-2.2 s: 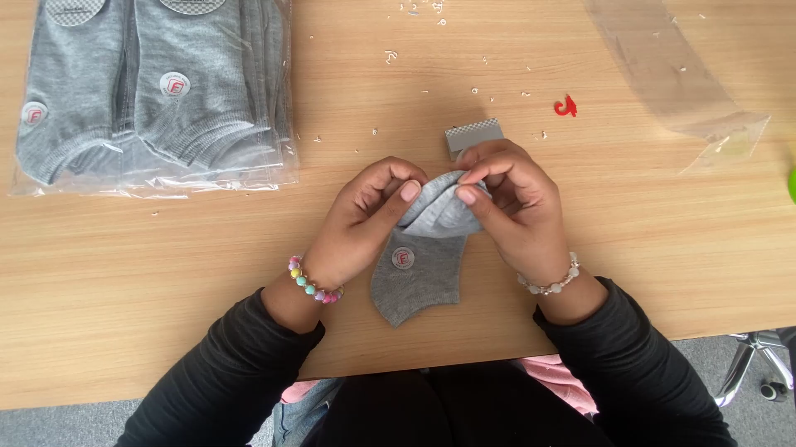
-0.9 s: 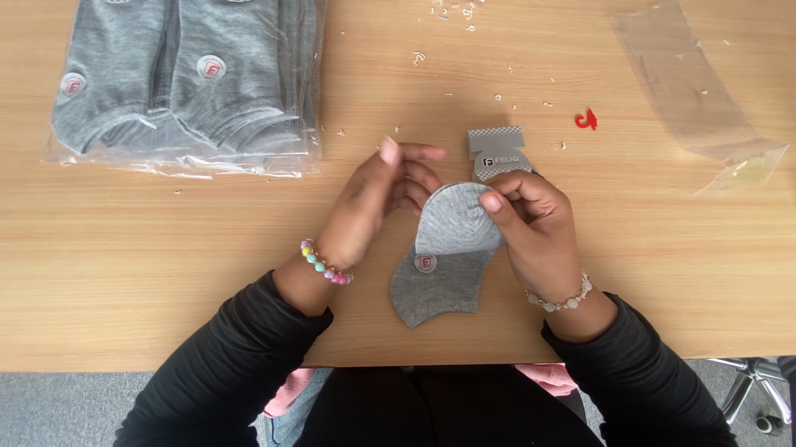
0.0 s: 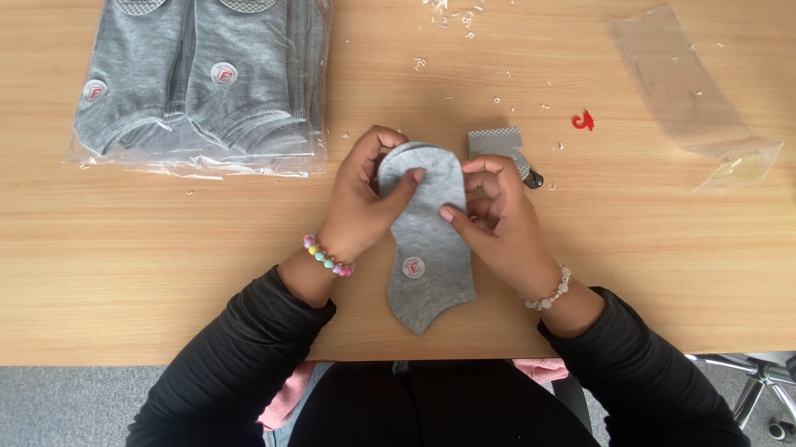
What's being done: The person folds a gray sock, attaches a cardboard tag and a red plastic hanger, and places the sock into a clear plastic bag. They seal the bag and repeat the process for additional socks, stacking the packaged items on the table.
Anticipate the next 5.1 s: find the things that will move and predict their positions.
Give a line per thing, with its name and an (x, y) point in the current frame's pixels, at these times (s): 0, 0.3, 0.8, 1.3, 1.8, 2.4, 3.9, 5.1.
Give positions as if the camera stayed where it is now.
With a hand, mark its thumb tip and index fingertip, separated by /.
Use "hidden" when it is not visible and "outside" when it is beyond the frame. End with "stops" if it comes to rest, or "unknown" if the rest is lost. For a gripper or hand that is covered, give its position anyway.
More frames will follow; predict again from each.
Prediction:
pair of gray ankle socks: (430, 236) (400, 203) (399, 197) (399, 154) (369, 151) (365, 156) (422, 245) (429, 250)
checkered cardboard sock tag: (498, 147) (498, 147) (498, 147) (498, 147) (498, 147) (498, 147) (465, 122) (432, 173)
left hand: (417, 172)/(408, 152) (369, 133)/(355, 118) (352, 121)/(346, 116) (322, 121)/(323, 105) (297, 97)/(297, 60) (286, 97)/(283, 61) (427, 177)/(420, 154) (414, 163)/(425, 160)
right hand: (447, 213)/(466, 172) (430, 242)/(427, 231) (436, 248)/(448, 221) (478, 204)/(479, 155) (451, 207)/(449, 171) (441, 215)/(445, 164) (473, 164)/(452, 140) (432, 198)/(417, 199)

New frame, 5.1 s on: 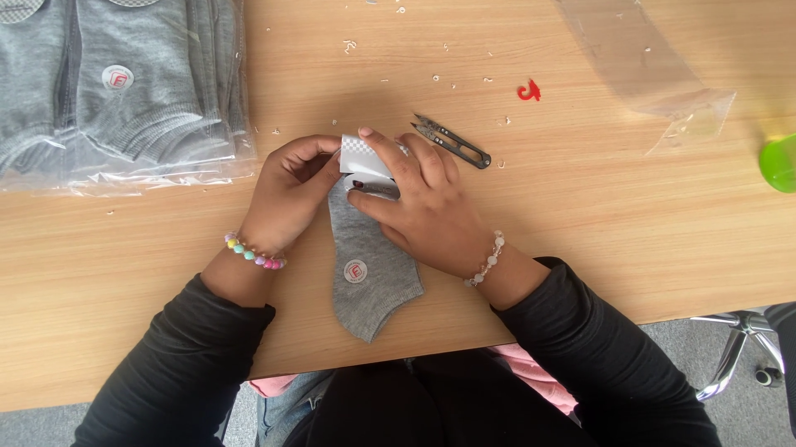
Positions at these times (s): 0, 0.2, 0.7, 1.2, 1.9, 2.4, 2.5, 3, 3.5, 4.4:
pair of gray ankle socks: (373, 248) (369, 248) (366, 249) (361, 252) (378, 240) (389, 223) (389, 222) (383, 228) (375, 230) (371, 232)
checkered cardboard sock tag: (368, 165) (363, 168) (357, 171) (349, 178) (367, 173) (385, 153) (386, 152) (376, 167) (372, 167) (366, 167)
left hand: (347, 156)/(358, 152) (345, 159)/(357, 151) (339, 159)/(334, 149) (339, 156)/(341, 152) (347, 151)/(344, 136) (359, 159)/(351, 140) (352, 154)/(352, 135) (364, 168)/(351, 152) (351, 156)/(348, 143) (359, 160)/(355, 161)
right hand: (368, 193)/(352, 195) (372, 193)/(351, 196) (369, 198)/(349, 200) (365, 203)/(339, 203) (387, 173)/(392, 113) (408, 155)/(417, 100) (410, 155)/(419, 101) (404, 165)/(411, 107) (395, 175)/(399, 116) (465, 122)/(466, 100)

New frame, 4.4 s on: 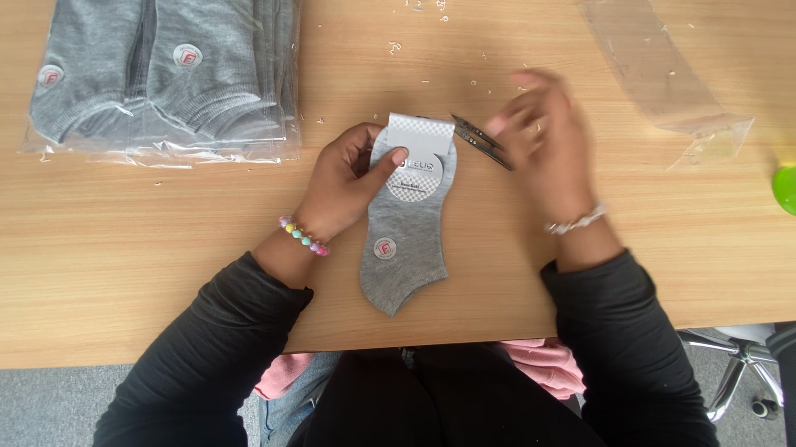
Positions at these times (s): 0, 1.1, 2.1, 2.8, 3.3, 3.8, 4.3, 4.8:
pair of gray ankle socks: (407, 221) (405, 220) (403, 230) (402, 236) (397, 241) (393, 243) stops
checkered cardboard sock tag: (418, 155) (416, 156) (412, 173) (417, 177) (425, 182) (430, 183) (419, 183) (415, 185)
red plastic hanger hook: hidden (450, 105) (438, 143) (444, 141) (455, 152) (446, 150) (439, 140) (437, 140)
left hand: (403, 152)/(398, 153) (401, 149)/(395, 124) (406, 164)/(411, 136) (410, 168)/(413, 138) (413, 176)/(421, 145) (414, 178)/(422, 148) (408, 172)/(423, 153) (417, 174)/(423, 156)
right hand: (502, 126)/(507, 105) (457, 112)/(454, 104) (450, 140)/(451, 139) (449, 146)/(452, 143) (460, 155)/(459, 157) (446, 149)/(448, 157) (439, 139)/(448, 152) (436, 140)/(446, 147)

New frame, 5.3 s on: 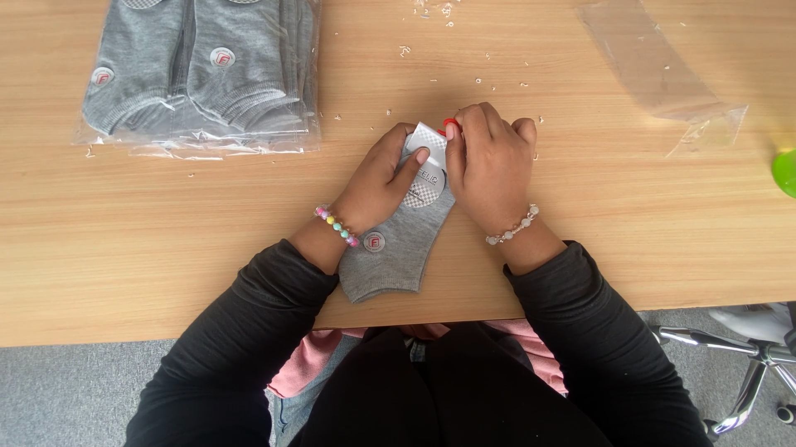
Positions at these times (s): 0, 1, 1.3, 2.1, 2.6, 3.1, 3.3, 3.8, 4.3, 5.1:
pair of gray ankle socks: (403, 221) (403, 223) (402, 224) (405, 219) (406, 219) (417, 201) stops
checkered cardboard sock tag: (427, 165) (427, 168) (424, 169) (424, 163) (421, 160) (417, 139) (423, 133) (425, 132) (426, 136) (423, 142)
red plastic hanger hook: (449, 125) (448, 128) (442, 130) (442, 121) (437, 117) (421, 89) (430, 82) (430, 82) (432, 90) (426, 98)
left hand: (423, 151)/(429, 138) (423, 155)/(429, 142) (424, 153)/(427, 142) (418, 148)/(422, 136) (416, 143)/(420, 133) (395, 123)/(403, 112) (387, 125)/(390, 109) (379, 122)/(382, 119) (400, 129)/(391, 117) (405, 131)/(389, 124)

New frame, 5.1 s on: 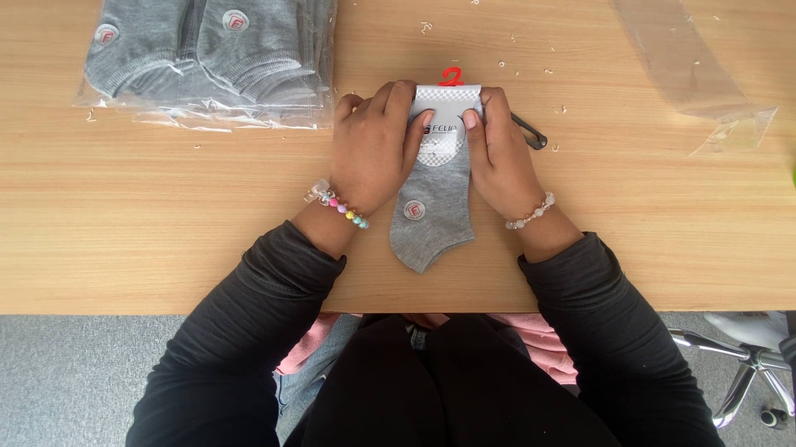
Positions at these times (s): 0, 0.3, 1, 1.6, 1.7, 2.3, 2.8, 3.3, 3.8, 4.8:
red plastic hanger hook: (451, 77) (457, 84) (459, 81) (454, 71) (453, 70) (452, 75) (459, 76) (460, 83) (462, 87) (445, 58)
empty clear plastic bag: (683, 67) (683, 67) (683, 67) (683, 67) (683, 67) (683, 67) (685, 18) outside (659, 2) (473, 47)
left hand: (427, 110)/(410, 103) (429, 114)/(416, 103) (435, 122)/(427, 103) (437, 121)/(430, 105) (430, 121)/(426, 114) (432, 119)/(429, 113) (436, 120)/(431, 119) (436, 122)/(428, 125) (437, 126)/(429, 123) (440, 122)/(442, 120)
right hand: (471, 113)/(470, 115) (464, 115)/(468, 106) (471, 113)/(472, 108) (455, 122)/(463, 104) (454, 121)/(463, 105) (590, 86)/(621, 64) (662, 93)/(721, 65) (640, 100)/(670, 7) (654, 104)/(672, 15) (523, 123)/(518, 107)

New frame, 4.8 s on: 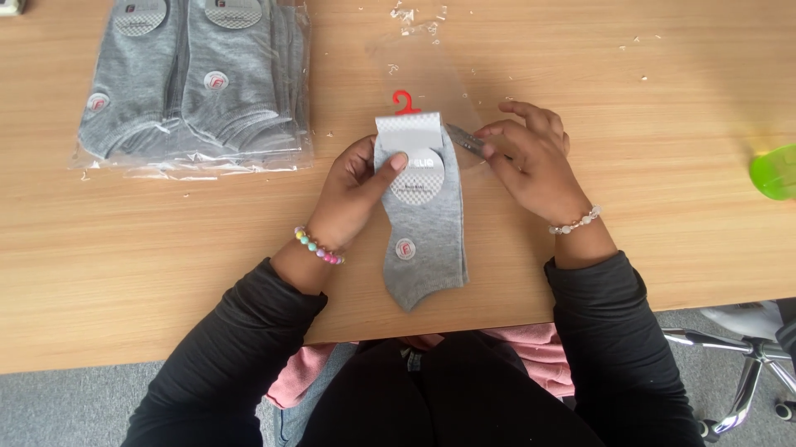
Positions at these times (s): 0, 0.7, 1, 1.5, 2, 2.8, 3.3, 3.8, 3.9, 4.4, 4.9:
pair of gray ankle socks: (423, 217) (447, 255) (464, 273) (528, 292) (532, 289) (526, 304) (509, 312) (505, 316) (501, 315) (496, 325) (511, 337)
checkered cardboard sock tag: (414, 156) (458, 210) (482, 230) (567, 240) (567, 237) (532, 252) (492, 268) (498, 271) (494, 273) (479, 286) (501, 290)
red plastic hanger hook: (404, 102) (462, 173) (508, 195) (602, 198) (601, 195) (548, 211) (476, 225) (493, 227) (484, 231) (466, 243) (475, 238)
empty clear plastic bag: (429, 89) (439, 92) (439, 92) (439, 92) (500, 60) (390, 20) (362, 170) (506, 20) outside (496, 149) (490, 156)
left hand: (407, 157)/(409, 155) (443, 212)/(428, 196) (463, 251)/(461, 208) (509, 152)/(540, 162) (500, 12)/(506, 29) (413, 124)/(416, 124) (426, 188)/(424, 193) unknown
right hand: (487, 150)/(481, 135) (480, 221)/(474, 202) (500, 227)/(489, 221) (574, 240)/(557, 239) (573, 243)/(559, 235) (549, 250)/(541, 252) (503, 263)/(507, 279) (510, 267)/(513, 284) (507, 269)/(512, 288) (498, 285)/(509, 304) (516, 288)/(502, 299)

